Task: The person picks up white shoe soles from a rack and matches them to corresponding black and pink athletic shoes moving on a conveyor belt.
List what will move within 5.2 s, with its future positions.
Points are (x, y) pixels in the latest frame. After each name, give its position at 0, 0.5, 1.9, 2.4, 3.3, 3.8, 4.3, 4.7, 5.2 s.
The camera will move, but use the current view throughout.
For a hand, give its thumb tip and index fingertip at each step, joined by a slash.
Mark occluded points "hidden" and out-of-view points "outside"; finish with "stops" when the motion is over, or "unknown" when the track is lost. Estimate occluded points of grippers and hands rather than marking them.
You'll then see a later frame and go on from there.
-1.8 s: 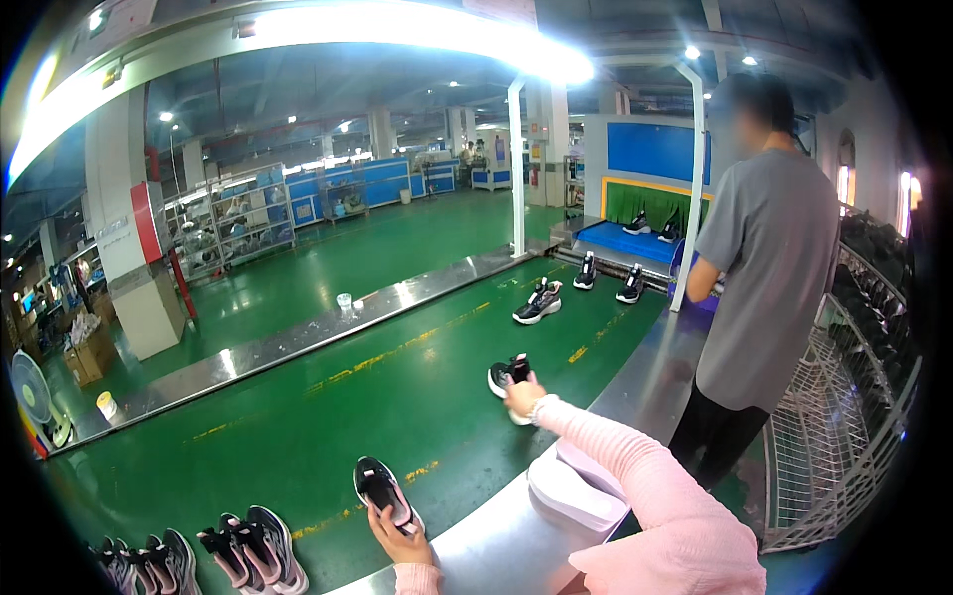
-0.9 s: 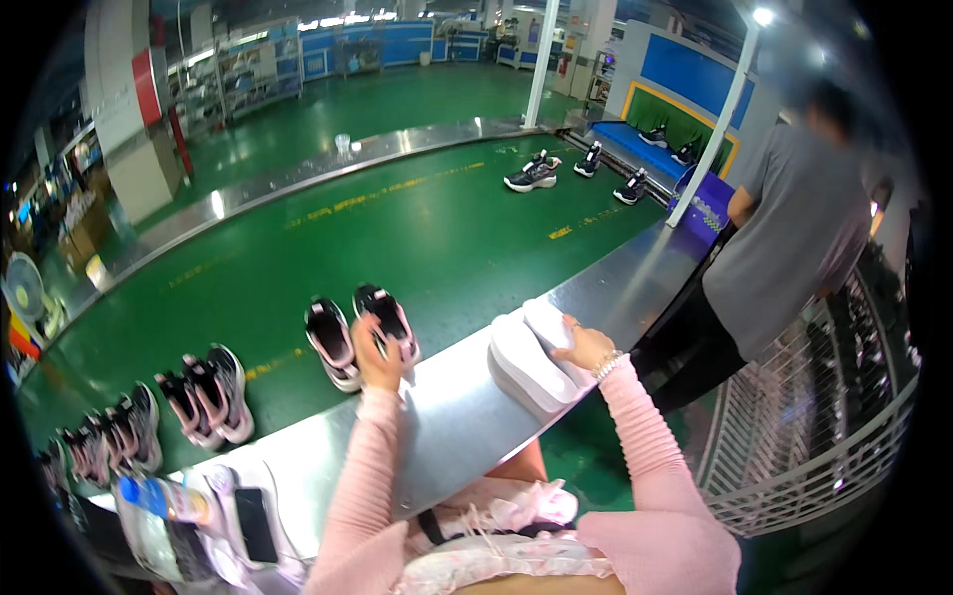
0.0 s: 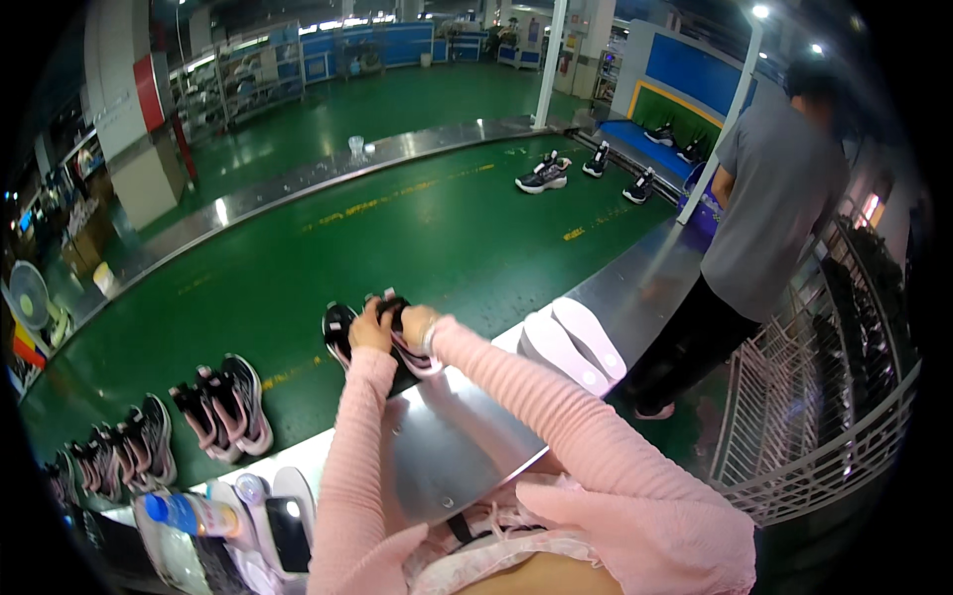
black and pink sneaker: (404, 333) (394, 331) (406, 328) (378, 324) stops
black and pink sneaker: hidden hidden hidden (621, 214) (506, 249) (473, 286) stops
white insole: (560, 351) (560, 351) (560, 351) (560, 351) (560, 351) (560, 351) (596, 314) (598, 312) (595, 273)
left hand: (391, 308)/(379, 300) (389, 316)/(378, 308) (414, 343)/(406, 343) (380, 320)/(373, 317) (379, 312)/(372, 313) (170, 562)/(166, 566) (350, 497)/(300, 485) (354, 493)/(313, 485) (358, 494)/(315, 481)
right hand: (404, 329)/(408, 331) (380, 343)/(378, 329) (518, 412)/(515, 409) (523, 402)/(519, 398) (520, 257)/(521, 255) (597, 299)/(594, 284) (604, 340)/(599, 300) (606, 335)/(602, 298) (606, 303)/(602, 282)

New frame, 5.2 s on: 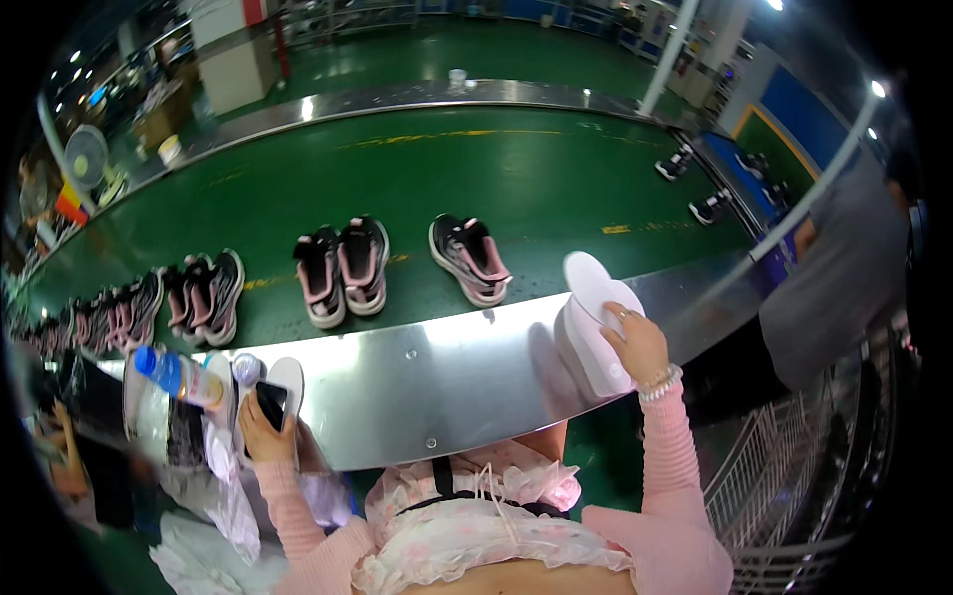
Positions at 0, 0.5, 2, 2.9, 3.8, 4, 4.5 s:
black and pink sneaker: (469, 259) (458, 255) (450, 234) (469, 255) (456, 244) (468, 250) (466, 246)
black and pink sneaker: hidden hidden hidden (646, 199) (639, 201) (645, 203) (570, 225)
white insole: (596, 293) (498, 255) hidden hidden hidden hidden hidden
left hand: (285, 420)/(251, 393) (473, 255)/(442, 226) (438, 231)/(444, 218) (472, 302)/(478, 273) (500, 278)/(491, 256) (499, 298)/(480, 271) (497, 289)/(478, 260)
right hand: (607, 331)/(613, 306) (515, 276)/(519, 273) (444, 261)/(444, 258) (670, 251)/(669, 239) (663, 234)/(668, 217) (666, 227)/(670, 208) (582, 243)/(578, 230)

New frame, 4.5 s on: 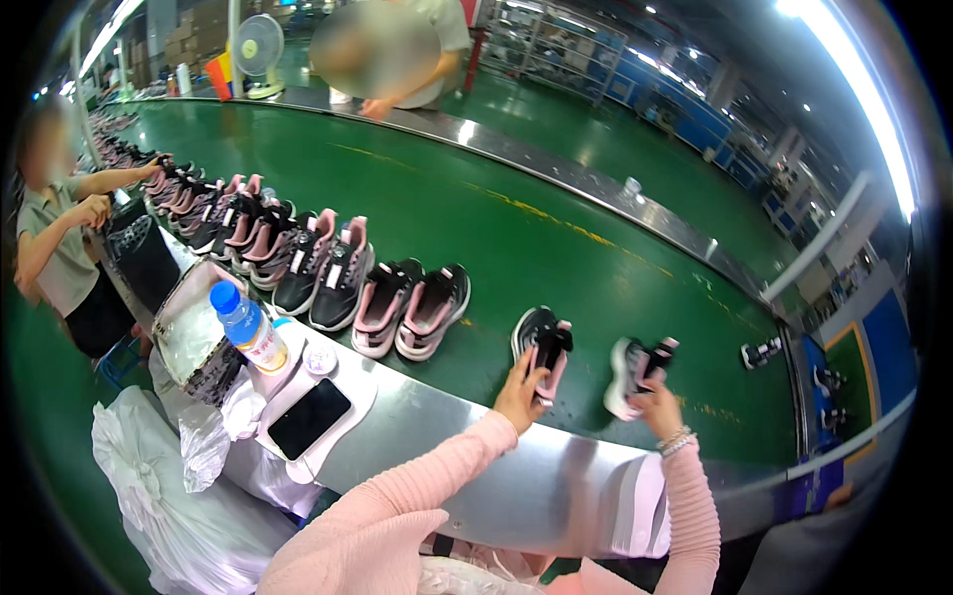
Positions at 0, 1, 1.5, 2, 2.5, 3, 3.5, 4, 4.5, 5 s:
black and pink sneaker: (541, 354) (504, 332) stops
black and pink sneaker: (637, 376) (577, 378) (564, 374) (540, 362) (536, 357) (543, 368) (529, 362) (528, 341) stops
black and pink sneaker: hidden hidden hidden hidden hidden hidden (725, 397) (690, 375) (607, 383) (603, 384)
white insole: (661, 509) (703, 466) (600, 391) hidden hidden hidden hidden hidden hidden hidden
white insole: (645, 504) (645, 504) (645, 504) (645, 504) (645, 504) (645, 504) (645, 504) (645, 504) (663, 483) (675, 463)
left hand: (544, 403)/(544, 370) (583, 364)/(598, 326) (580, 343)/(565, 330) (564, 338)/(552, 333) (568, 334)/(553, 327) (539, 372)/(537, 360) (504, 367)/(503, 363) (578, 383)/(586, 373) (621, 355)/(614, 345) (614, 358)/(604, 349)
right hand: (638, 399)/(641, 384) (689, 495)/(709, 483) (591, 396)/(590, 394) (542, 348)/(543, 349) (538, 364)/(538, 362) (631, 490)/(620, 480) (706, 412)/(703, 408) (676, 398)/(675, 397) (654, 496)/(677, 471) (672, 491)/(681, 477)

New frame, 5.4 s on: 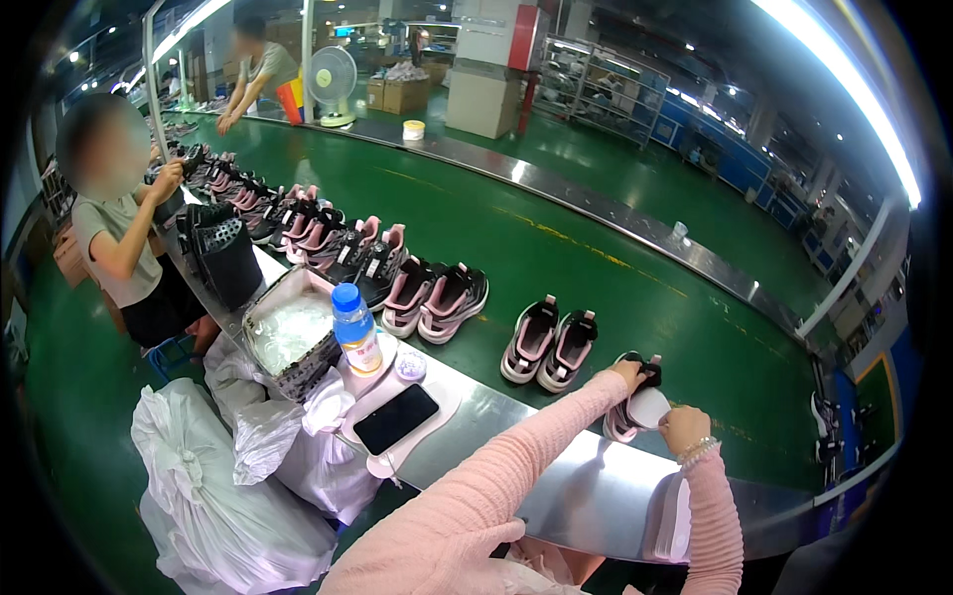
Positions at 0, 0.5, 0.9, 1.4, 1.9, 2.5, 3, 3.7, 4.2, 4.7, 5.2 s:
black and pink sneaker: (631, 397) (628, 395) (625, 393) (617, 390) (622, 389) (612, 380) (613, 379) (600, 384) (627, 389) (623, 382) (645, 385)
black and pink sneaker: hidden hidden hidden hidden hidden hidden hidden (803, 433) (762, 425) (733, 416) (655, 406)
left hand: (646, 373)/(641, 368) (636, 382)/(635, 368) (632, 381)/(635, 371) (623, 379)/(628, 367) (629, 376)/(634, 362) (620, 391)/(618, 386) (615, 384)/(605, 387) (580, 389)/(576, 380) (596, 420)/(598, 391) (595, 410)/(596, 396) (620, 419)/(632, 398)
right hand: (662, 426)/(664, 425) (648, 405)/(652, 406) (627, 387)/(630, 390) (608, 384)/(615, 372) (617, 386)/(618, 369) (637, 503)/(625, 500) (620, 516)/(609, 509) (768, 440)/(761, 430) (750, 446)/(755, 442) (709, 414)/(708, 418) (731, 468)/(738, 450)

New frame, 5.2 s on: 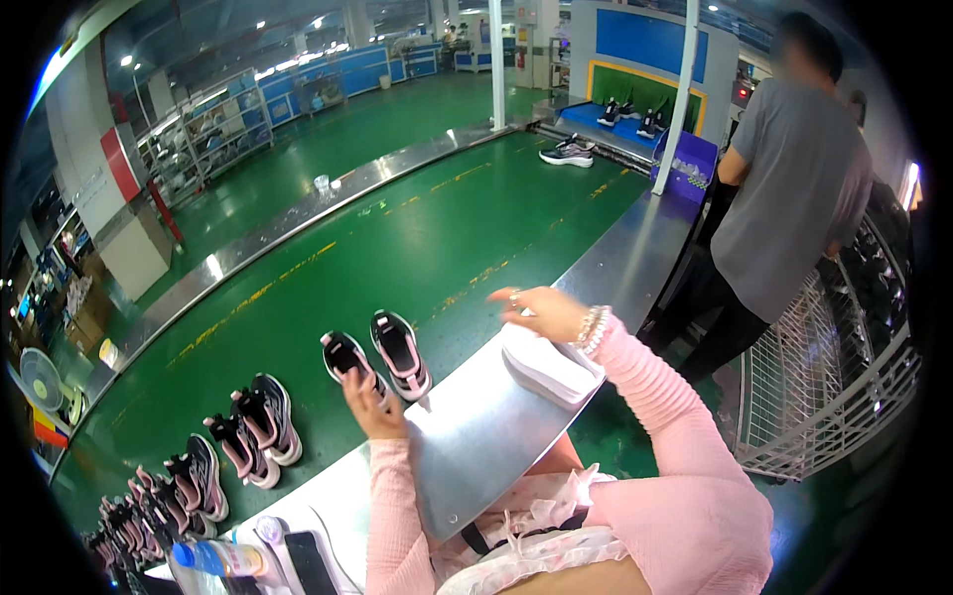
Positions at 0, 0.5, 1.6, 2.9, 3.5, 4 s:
black and pink sneaker: (401, 354) (400, 354) (398, 359) (380, 370) stops
white insole: (569, 350) (563, 320) (412, 337) hidden hidden hidden
left hand: (391, 394)/(374, 376) (391, 348)/(364, 322) (371, 333)/(364, 334) (367, 347)/(361, 343) (365, 353)/(362, 350) (363, 358)/(359, 352)
right hand: (510, 325)/(500, 303) (578, 351)/(584, 313) (420, 339)/(416, 340) (379, 362)/(385, 362) (374, 370)/(380, 374) (364, 380)/(364, 368)

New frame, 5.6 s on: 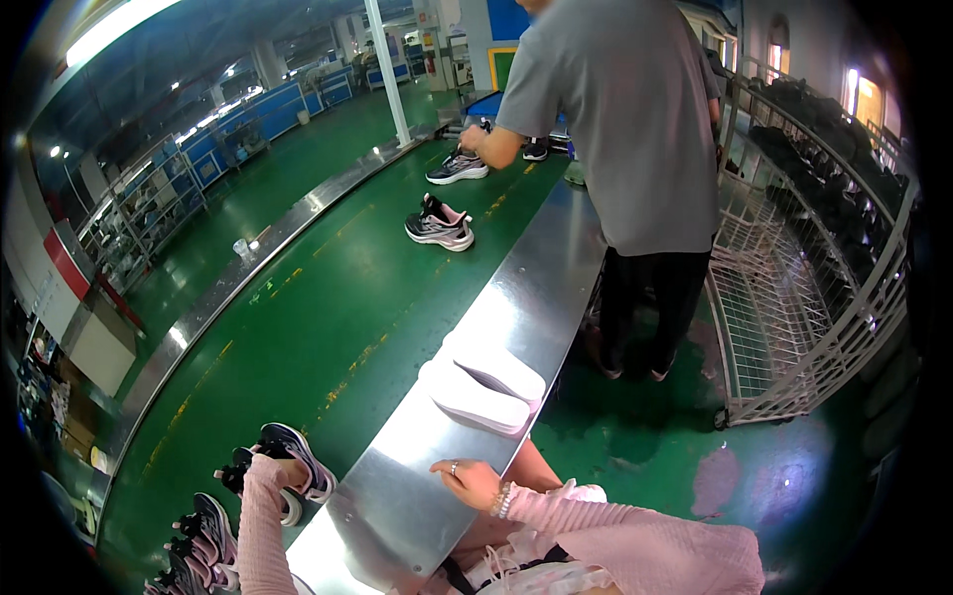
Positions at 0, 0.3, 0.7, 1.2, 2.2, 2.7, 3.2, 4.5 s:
left hand: (295, 478)/(287, 468) (284, 480)/(282, 478) (311, 449)/(307, 444) (390, 442)/(380, 432) (399, 434)/(390, 425) (389, 428)/(383, 420) (397, 410)/(382, 398) (484, 366)/(475, 355)
right hand: (448, 472)/(437, 467) (451, 470)/(441, 465) (452, 467)/(444, 462) (460, 462)/(452, 455) (474, 454)/(463, 447) (466, 450)/(457, 443) (464, 449)/(455, 442) (537, 335)/(556, 322)

